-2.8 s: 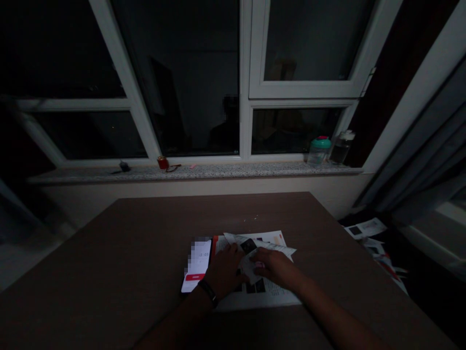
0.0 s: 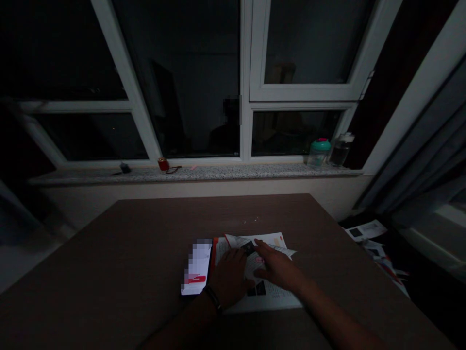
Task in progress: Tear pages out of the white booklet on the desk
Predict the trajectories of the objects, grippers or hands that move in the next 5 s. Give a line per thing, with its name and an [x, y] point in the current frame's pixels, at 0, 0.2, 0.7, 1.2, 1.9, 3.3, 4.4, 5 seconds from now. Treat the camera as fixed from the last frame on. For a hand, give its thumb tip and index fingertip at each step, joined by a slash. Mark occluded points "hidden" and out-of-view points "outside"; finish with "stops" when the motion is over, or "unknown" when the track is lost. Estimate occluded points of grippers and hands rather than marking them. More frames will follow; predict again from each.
left hand: [254, 284]/[252, 257] [253, 284]/[253, 257] [254, 285]/[256, 260] [253, 284]/[254, 260] [253, 284]/[254, 260] [247, 265]/[246, 255] [248, 269]/[255, 255] [255, 291]/[254, 254]
right hand: [259, 275]/[252, 246] [258, 273]/[251, 248] [258, 265]/[246, 249] [263, 261]/[258, 245] [258, 259]/[250, 246] [264, 257]/[261, 254] [261, 258]/[258, 250] [259, 252]/[260, 250]

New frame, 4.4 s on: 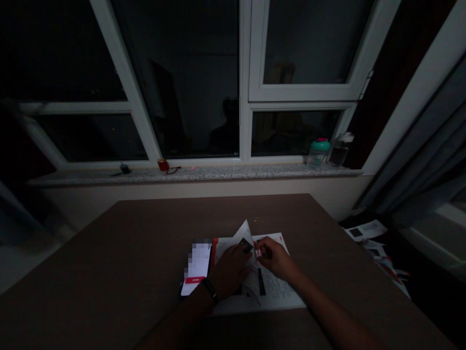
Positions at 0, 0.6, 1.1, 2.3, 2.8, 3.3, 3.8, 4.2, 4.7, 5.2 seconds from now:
left hand: [248, 269]/[255, 255] [255, 292]/[253, 254] [250, 275]/[255, 256] [248, 270]/[254, 256] [248, 271]/[254, 257] [245, 276]/[253, 260] stops
right hand: [261, 258]/[258, 251] [259, 252]/[260, 251] [259, 261]/[261, 258] [260, 271]/[262, 268] [259, 259]/[260, 257] [259, 256]/[259, 257] [260, 265]/[260, 265] [260, 269]/[259, 269] [258, 256]/[259, 256] [259, 261]/[259, 262]

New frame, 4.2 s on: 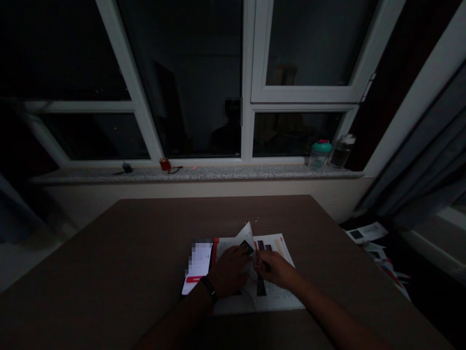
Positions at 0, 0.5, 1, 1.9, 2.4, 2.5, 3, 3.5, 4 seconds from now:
folded white printed page: [250, 260] [250, 260] [250, 262] [251, 258] [246, 252] stops
left hand: [246, 276]/[254, 261] [245, 277]/[254, 261] [243, 278]/[255, 262] [252, 276]/[255, 256] [249, 288]/[252, 255] [250, 289]/[252, 256] [251, 297]/[254, 257] [254, 299]/[254, 258] [254, 300]/[254, 258]
right hand: [260, 270]/[259, 269] [259, 256]/[260, 257] [260, 262]/[259, 262] [262, 256]/[265, 257] [260, 258]/[261, 258] [259, 257]/[261, 257] [259, 265]/[260, 264] [259, 274]/[260, 271] [259, 273]/[260, 271]

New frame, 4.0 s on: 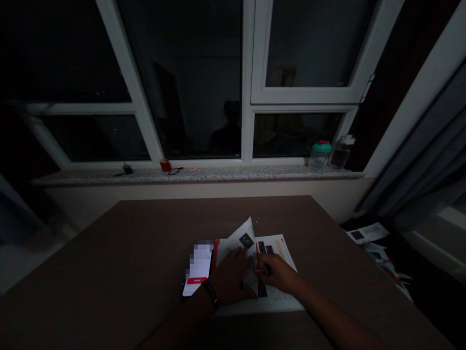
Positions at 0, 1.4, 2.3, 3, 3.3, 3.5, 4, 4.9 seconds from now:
folded white printed page: [246, 251] [241, 247] stops
left hand: [255, 301]/[255, 258] [256, 294]/[253, 256] [256, 286]/[251, 251] [256, 288]/[252, 253] [255, 286]/[252, 253] [250, 274]/[252, 254] stops

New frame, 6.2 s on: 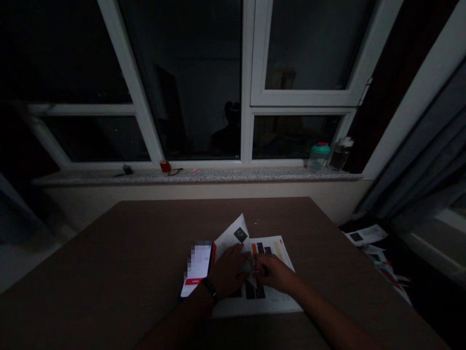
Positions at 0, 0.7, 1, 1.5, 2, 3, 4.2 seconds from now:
folded white printed page: [238, 244] [238, 246] [243, 249] [243, 249] [243, 248] [248, 269] [248, 271]
left hand: [245, 276]/[251, 255] [248, 283]/[252, 260] [252, 284]/[253, 263] [251, 283]/[253, 262] [250, 281]/[253, 262] [252, 287]/[256, 266] [255, 289]/[259, 265]
right hand: [259, 277]/[259, 274] [259, 271]/[258, 270] [259, 276]/[256, 274] [258, 280]/[256, 278] [258, 275]/[258, 275] [261, 260]/[261, 262] [263, 258]/[264, 259]

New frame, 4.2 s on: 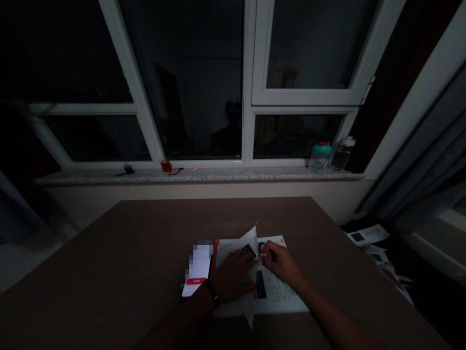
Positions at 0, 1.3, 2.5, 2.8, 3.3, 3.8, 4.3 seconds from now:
folded white printed page: [249, 270] [244, 278] [243, 284] [243, 284] [242, 285] [230, 300] [231, 300]
left hand: [256, 289]/[260, 264] [251, 283]/[258, 269] [251, 282]/[257, 273] [251, 281]/[259, 265] [252, 280]/[259, 266] [253, 278]/[257, 274] [249, 279]/[259, 265]

